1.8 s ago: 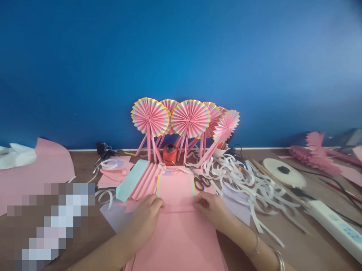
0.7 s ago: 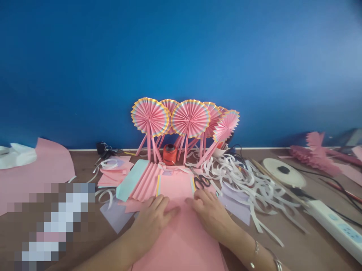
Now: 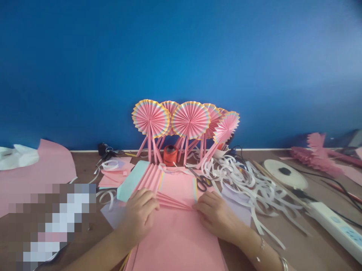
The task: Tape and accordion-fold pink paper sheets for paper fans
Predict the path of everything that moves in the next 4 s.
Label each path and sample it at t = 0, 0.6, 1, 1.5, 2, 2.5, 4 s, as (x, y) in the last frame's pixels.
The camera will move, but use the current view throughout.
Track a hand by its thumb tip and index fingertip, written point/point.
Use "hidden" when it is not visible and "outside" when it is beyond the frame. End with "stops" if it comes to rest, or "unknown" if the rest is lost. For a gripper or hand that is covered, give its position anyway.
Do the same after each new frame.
pink paper sheet with striped edges: (177, 192) (162, 185) (172, 198) (179, 199) (179, 198) (180, 197) (180, 195)
left hand: (150, 207)/(158, 215) (159, 210)/(164, 212) (165, 215)/(178, 197) (160, 220)/(165, 225) (161, 210)/(169, 213) (161, 207)/(166, 213) (164, 215)/(177, 212)
right hand: (203, 208)/(196, 211) (196, 223)/(182, 221) (190, 231)/(181, 228) (202, 218)/(198, 223) (203, 209)/(192, 211) (201, 205)/(197, 210) (196, 212)/(188, 213)

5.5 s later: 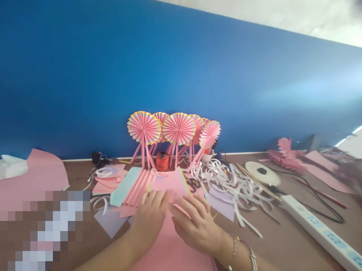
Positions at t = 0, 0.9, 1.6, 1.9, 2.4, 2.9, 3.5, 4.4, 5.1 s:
pink paper sheet with striped edges: (168, 188) (168, 204) (168, 204) (168, 203) (169, 203) (169, 203) (169, 201) (162, 190) (172, 205)
left hand: (158, 203)/(168, 195) (154, 214)/(160, 221) (149, 212)/(156, 216) (151, 210)/(156, 217) (151, 208)/(156, 217) (146, 214)/(156, 218) (155, 218)/(163, 217) (164, 204)/(163, 215) (159, 216)/(166, 214)
right hand: (182, 217)/(171, 211) (190, 210)/(179, 213) (189, 209)/(187, 213) (189, 208)/(188, 213) (189, 208)/(188, 213) (190, 209)/(188, 213) (187, 211)/(180, 216) (181, 213)/(172, 211) (184, 212)/(181, 220)

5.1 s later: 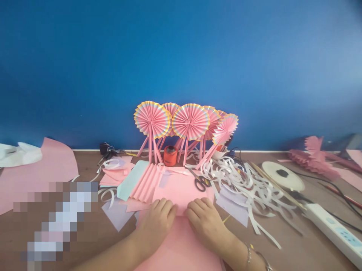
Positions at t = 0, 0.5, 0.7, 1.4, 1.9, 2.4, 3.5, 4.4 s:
pink paper sheet with striped edges: (179, 203) (181, 204) (180, 204) (179, 203) (179, 203) (180, 202) (171, 193) (178, 206)
left hand: (166, 213)/(173, 211) (154, 218)/(164, 224) (155, 213)/(167, 218) (153, 209)/(165, 212) (155, 207)/(164, 213) (158, 211)/(175, 207) (176, 210)/(178, 217) (163, 215)/(167, 219)
right hand: (192, 213)/(189, 220) (201, 213)/(195, 217) (201, 211)/(193, 214) (199, 205)/(192, 209) (200, 206)/(194, 210) (199, 206)/(193, 207) (191, 218)/(180, 213) (195, 212)/(187, 214)

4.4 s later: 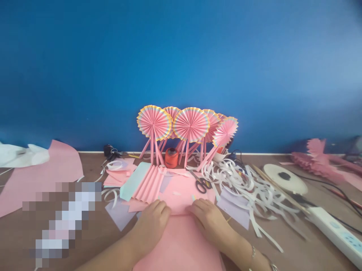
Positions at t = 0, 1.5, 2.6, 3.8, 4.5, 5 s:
pink paper sheet with striped edges: (179, 207) (178, 207) (177, 191) (180, 208) (179, 206) (179, 204)
left hand: (164, 216)/(168, 220) (158, 207)/(167, 210) (153, 202)/(162, 205) (170, 209)/(175, 208) (163, 206)/(167, 209) (162, 201)/(168, 206)
right hand: (196, 213)/(188, 215) (196, 207)/(194, 209) (201, 207)/(190, 203) (191, 210)/(186, 213) (197, 206)/(191, 209) (196, 202)/(189, 206)

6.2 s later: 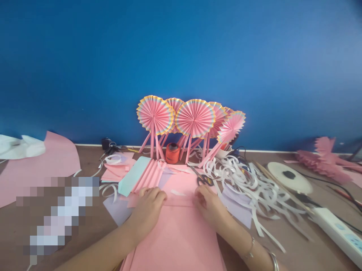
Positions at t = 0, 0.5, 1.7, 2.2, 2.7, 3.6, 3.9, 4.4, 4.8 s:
pink paper sheet with striped edges: (180, 202) (180, 202) (180, 200) (178, 203) (176, 183) (183, 201) (182, 209) (184, 207) (184, 205)
left hand: (159, 198)/(164, 204) (155, 200)/(164, 204) (162, 205)/(167, 208) (151, 199)/(160, 204) (173, 200)/(177, 194) (174, 202)/(177, 209) (170, 210)/(173, 217) (165, 206)/(177, 208) (167, 201)/(172, 207)
right hand: (199, 200)/(198, 200) (199, 198)/(196, 201) (196, 203)/(186, 205) (203, 202)/(195, 203) (199, 207)/(188, 201) (191, 205)/(183, 202) (194, 213)/(189, 215) (206, 212)/(190, 208) (204, 205)/(199, 209)

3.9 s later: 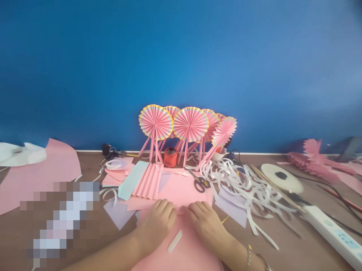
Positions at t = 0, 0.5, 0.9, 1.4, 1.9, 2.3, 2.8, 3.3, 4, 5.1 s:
pink paper sheet with striped edges: (180, 211) (182, 209) (182, 207) (181, 207) (181, 206) (180, 205) (181, 188) (174, 195) (189, 186) (194, 197)
pleated pink paper sheet: (148, 181) (148, 181) (148, 181) (148, 181) (148, 181) (148, 181) (148, 181) (148, 181) (148, 175) (167, 179)
left hand: (169, 212)/(171, 218) (163, 209)/(176, 210) (166, 203)/(171, 209) (162, 205)/(168, 211) (163, 209)/(173, 211) (162, 208)/(166, 212) (176, 197)/(173, 201) (175, 192)/(170, 201) (142, 188)/(147, 185) (158, 178)/(160, 176)
right hand: (191, 214)/(186, 216) (204, 213)/(188, 209) (201, 206)/(196, 211) (199, 205)/(196, 209) (197, 207)/(187, 209) (204, 209)/(193, 208) (192, 205)/(187, 188) (183, 171)/(184, 177) (196, 166)/(194, 167) (186, 171)/(191, 181)

